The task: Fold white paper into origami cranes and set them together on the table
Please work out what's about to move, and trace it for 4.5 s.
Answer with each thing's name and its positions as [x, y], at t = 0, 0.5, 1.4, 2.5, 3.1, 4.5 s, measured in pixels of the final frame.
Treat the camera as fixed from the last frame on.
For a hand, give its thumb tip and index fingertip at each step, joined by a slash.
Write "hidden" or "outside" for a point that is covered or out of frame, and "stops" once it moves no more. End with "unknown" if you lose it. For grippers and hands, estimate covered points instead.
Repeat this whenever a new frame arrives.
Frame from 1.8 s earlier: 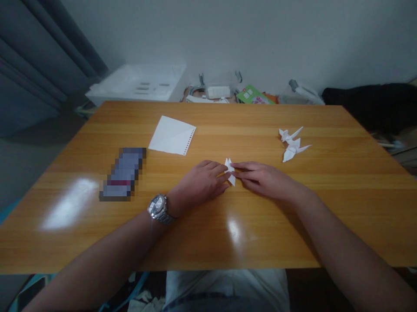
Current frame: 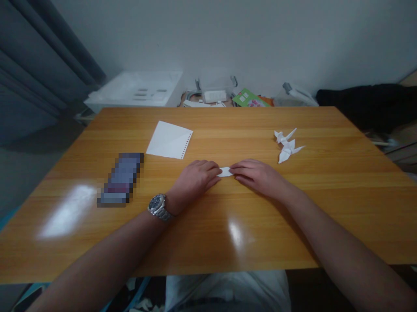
left hand: [221, 179]/[220, 174] [221, 177]/[219, 176] [224, 183]/[229, 177] [225, 175]/[222, 170] [225, 178]/[223, 166] [224, 177]/[227, 161]
right hand: [237, 177]/[228, 175] [236, 175]/[231, 174] [239, 167]/[236, 168] [233, 176]/[229, 172] [231, 179]/[226, 168] [231, 179]/[227, 169]

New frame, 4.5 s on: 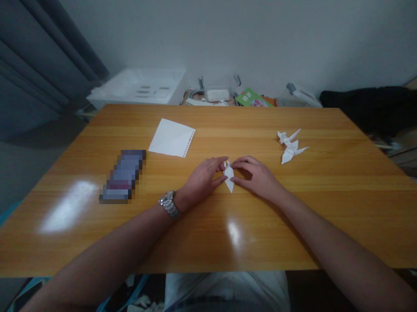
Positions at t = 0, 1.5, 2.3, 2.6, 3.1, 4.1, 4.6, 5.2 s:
left hand: [226, 176]/[229, 160] [227, 176]/[227, 174] [227, 176]/[228, 175] [226, 179]/[228, 178] [222, 182]/[229, 178] [219, 182]/[228, 180] [222, 176]/[227, 176] [221, 172]/[223, 166]
right hand: [232, 178]/[229, 168] [234, 175]/[232, 173] [233, 179]/[228, 178] [234, 179]/[227, 180] [237, 182]/[225, 181] [232, 176]/[231, 176] [231, 177]/[232, 171] [231, 177]/[230, 169]

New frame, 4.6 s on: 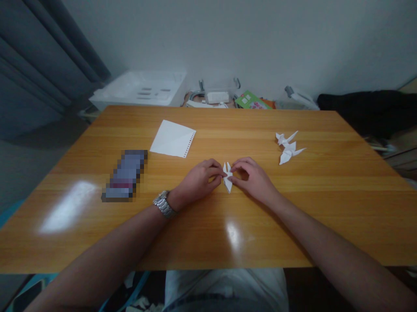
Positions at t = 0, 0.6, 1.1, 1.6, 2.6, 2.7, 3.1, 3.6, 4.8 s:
white origami paper crane: [227, 177] [227, 177] [227, 177] [229, 178] [233, 182] stops
left hand: [221, 176]/[227, 177] [221, 172]/[222, 167] [225, 171]/[221, 170] [226, 170]/[221, 169] [228, 173]/[229, 170] stops

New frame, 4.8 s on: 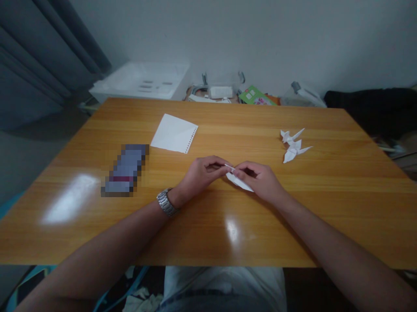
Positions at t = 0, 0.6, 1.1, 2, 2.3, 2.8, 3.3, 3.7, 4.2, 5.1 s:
left hand: [231, 169]/[230, 169] [228, 160]/[231, 169] [229, 166]/[228, 168] [231, 172]/[231, 170] [230, 170]/[229, 169] [231, 170]/[231, 166] [226, 166]/[226, 164] [231, 173]/[232, 169] [229, 166]/[227, 162] [233, 172]/[230, 167]
right hand: [233, 173]/[231, 175] [233, 171]/[233, 174] [232, 175]/[232, 175] [231, 176]/[230, 177] [232, 175]/[231, 176] [234, 172]/[234, 175] [240, 164]/[234, 172] [236, 173]/[227, 171] stops

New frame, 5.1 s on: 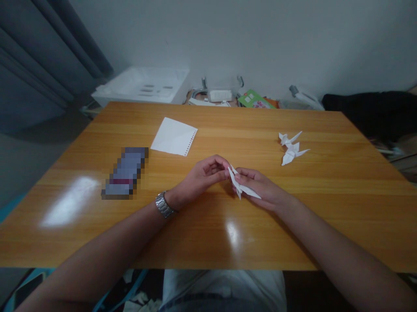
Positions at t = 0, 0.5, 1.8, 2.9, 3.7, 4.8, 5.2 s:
white origami paper crane: [239, 184] [236, 184] [240, 180] [242, 179] [242, 180] [236, 175] [231, 173]
left hand: [231, 174]/[229, 170] [230, 176]/[225, 170] [229, 174]/[227, 172] [234, 175]/[229, 172] [232, 176]/[228, 175] [231, 169]/[225, 168] [225, 163]/[222, 166]
right hand: [234, 177]/[232, 182] [230, 177]/[231, 182] [231, 174]/[231, 172] [234, 173]/[235, 171] [233, 174]/[234, 173] [231, 173]/[233, 171] [231, 174]/[233, 170]

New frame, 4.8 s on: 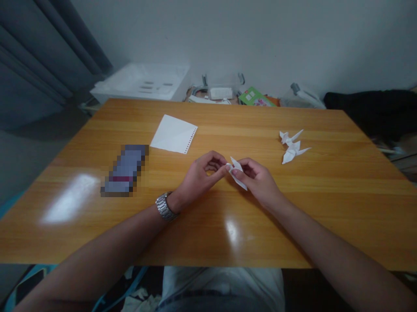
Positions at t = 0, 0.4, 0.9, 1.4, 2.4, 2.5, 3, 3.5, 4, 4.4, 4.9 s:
white origami paper crane: [237, 173] [231, 171] [232, 168] stops
left hand: [231, 168]/[225, 166] [225, 161]/[222, 164] [225, 160]/[219, 166] [222, 157]/[220, 169] [232, 174]/[227, 165] [232, 175]/[227, 164] [228, 165]/[224, 171] [227, 165]/[224, 170] [226, 164]/[223, 171] [225, 163]/[221, 169] [223, 162]/[220, 168]
right hand: [232, 171]/[233, 170] [231, 173]/[233, 169] [233, 171]/[234, 167] [236, 167]/[237, 163] [236, 168]/[234, 164] [236, 168]/[236, 165] [238, 166]/[239, 162] [239, 164]/[238, 168] [237, 167]/[238, 171] [238, 164]/[240, 170] [239, 163]/[242, 169]

